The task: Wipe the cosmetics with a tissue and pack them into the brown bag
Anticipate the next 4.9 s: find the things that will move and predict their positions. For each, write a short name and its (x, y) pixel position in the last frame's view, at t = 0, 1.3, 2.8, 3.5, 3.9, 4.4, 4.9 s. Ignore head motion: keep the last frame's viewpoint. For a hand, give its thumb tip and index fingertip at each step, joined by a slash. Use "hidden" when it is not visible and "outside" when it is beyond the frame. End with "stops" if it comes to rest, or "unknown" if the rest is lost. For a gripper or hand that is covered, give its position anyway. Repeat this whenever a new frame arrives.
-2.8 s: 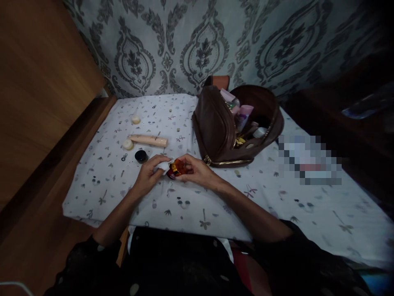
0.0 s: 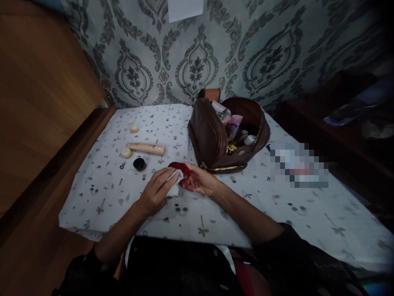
white tissue: (174, 185) (163, 181) (170, 184) (161, 175) (118, 149) (144, 164) (182, 169)
red jar with gold lid: (180, 172) (232, 125) (230, 128) stops
small jar with black lid: (140, 164) (140, 164) (140, 164) (140, 164) (140, 164) (161, 171) (184, 178)
left hand: (168, 188)/(179, 174) (169, 173)/(165, 185) (178, 184)/(174, 190) (169, 173)/(162, 183) (120, 141)/(120, 152) (148, 163)/(147, 162) (188, 166)/(180, 170)
right hand: (181, 161)/(175, 172) (223, 146)/(221, 122) (240, 123)/(232, 119) (230, 118)/(220, 116) (173, 164)/(165, 163) (157, 176)/(152, 165) (177, 186)/(176, 164)

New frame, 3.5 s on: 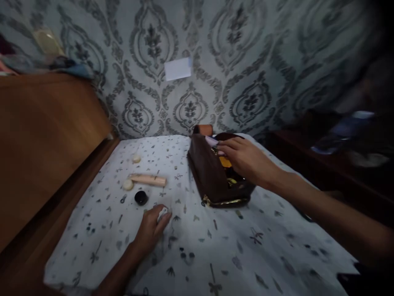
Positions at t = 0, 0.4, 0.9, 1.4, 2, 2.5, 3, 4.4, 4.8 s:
white tissue: (163, 213) (120, 184) (145, 198) (183, 205) (194, 211) (195, 216) (197, 216) (187, 206) (189, 213)
small jar with black lid: (141, 197) (141, 197) (162, 205) (186, 214) (201, 218) (196, 223) (199, 222) (198, 211) (196, 224)
left hand: (170, 210)/(163, 222) (123, 176)/(121, 187) (148, 197)/(147, 195) (189, 202)/(182, 206) (203, 213)/(196, 200) (194, 218)/(196, 204) (200, 214)/(199, 207) (189, 201)/(191, 201) (197, 206)/(195, 215)
right hand: (223, 154)/(214, 152) (174, 199)/(166, 197) (157, 213)/(153, 200) (179, 226)/(177, 199) (201, 227)/(194, 197) (197, 229)/(190, 198) (198, 221)/(194, 202) (198, 220)/(196, 200) (198, 230)/(192, 211)

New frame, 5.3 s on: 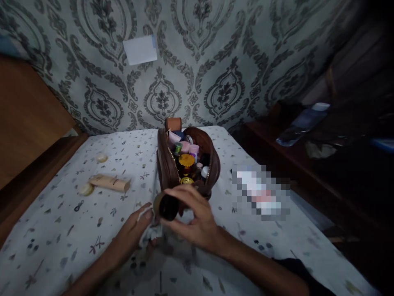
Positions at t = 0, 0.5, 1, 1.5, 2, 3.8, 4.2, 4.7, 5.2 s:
white tissue: (150, 225) (166, 224) (166, 225) (166, 225) (166, 223) (107, 184) (93, 178) (93, 174) (92, 168)
small jar with black lid: (167, 206) (191, 168) (189, 170) (188, 175) hidden hidden hidden hidden hidden
small cream jar with yellow lid: (102, 158) (102, 158) (102, 158) (102, 158) (102, 158) (102, 158) (102, 158) (102, 158) (100, 166)
beige cosmetic tube: (110, 183) (110, 183) (110, 183) (110, 183) (110, 183) (114, 187) stops
left hand: (152, 209)/(158, 219) (172, 223)/(173, 233) (172, 224)/(174, 233) (173, 223)/(174, 232) (173, 221)/(172, 229) (114, 182)/(114, 178) (101, 172)/(103, 173) (102, 156)/(102, 150) (105, 167)/(103, 160)
right hand: (164, 216)/(163, 191) (193, 174)/(183, 164) (195, 178)/(185, 170) (195, 177)/(187, 172) unknown

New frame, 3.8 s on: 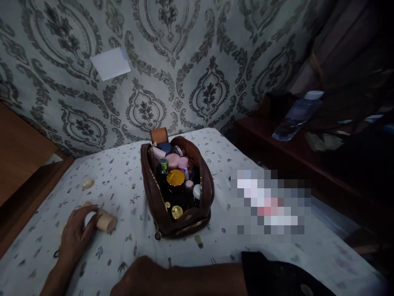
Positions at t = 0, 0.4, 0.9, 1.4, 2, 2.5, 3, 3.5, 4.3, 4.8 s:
white tissue: (89, 218) (70, 216) (68, 211) (66, 205) (82, 295) (92, 290) (94, 272) outside outside outside
small cream jar with yellow lid: (87, 183) (87, 183) (86, 184) (79, 197) (104, 265) (109, 264) (109, 268) (75, 294) (93, 280) (95, 281)
left hand: (97, 214)/(98, 208) (78, 207)/(83, 205) (84, 183)/(85, 176) (81, 201)/(81, 190) (95, 282)/(103, 251) (101, 279)/(109, 250) (100, 261)/(106, 260) (81, 270)/(87, 275) (62, 294)/(92, 267) outside/(83, 267)

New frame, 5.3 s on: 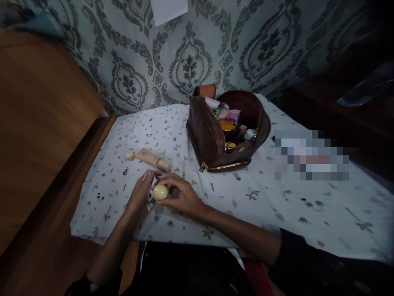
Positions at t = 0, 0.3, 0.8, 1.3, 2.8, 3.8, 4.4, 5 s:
white tissue: (152, 189) (154, 182) (210, 149) (220, 145) (221, 145) (216, 147) stops
small cream jar with yellow lid: (160, 192) (163, 193) (253, 128) (235, 118) hidden (224, 136) stops
left hand: (154, 170)/(160, 175) (163, 173)/(162, 177) (216, 144)/(221, 130) (217, 145)/(230, 125) (217, 143)/(233, 124) (210, 146)/(230, 126) (211, 146)/(231, 125) (210, 146)/(229, 126)
right hand: (157, 202)/(159, 187) (159, 201)/(160, 185) (246, 139)/(251, 119) (237, 123)/(235, 120) (222, 130)/(226, 138) (226, 113)/(220, 108) (222, 114)/(214, 114) (224, 108)/(220, 106)

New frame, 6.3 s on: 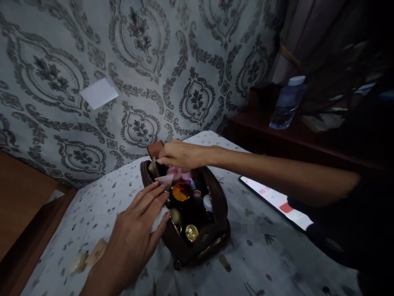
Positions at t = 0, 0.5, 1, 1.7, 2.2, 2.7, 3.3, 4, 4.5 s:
white tissue: (158, 220) (160, 219) (159, 219) (137, 228) (88, 259) (73, 279) outside outside outside
small cream jar with yellow lid: (78, 263) (78, 263) (78, 263) (78, 263) (78, 263) (78, 263) (77, 277) (133, 292) outside
left hand: (167, 212)/(171, 193) (167, 211)/(171, 193) (166, 212)/(170, 193) (146, 219)/(155, 197) (99, 248)/(104, 233) unknown
right hand: (160, 164)/(167, 169) (157, 168)/(153, 167) (159, 169)/(160, 167) (180, 169)/(179, 176) (211, 224)/(200, 226) outside outside outside/(131, 287) outside

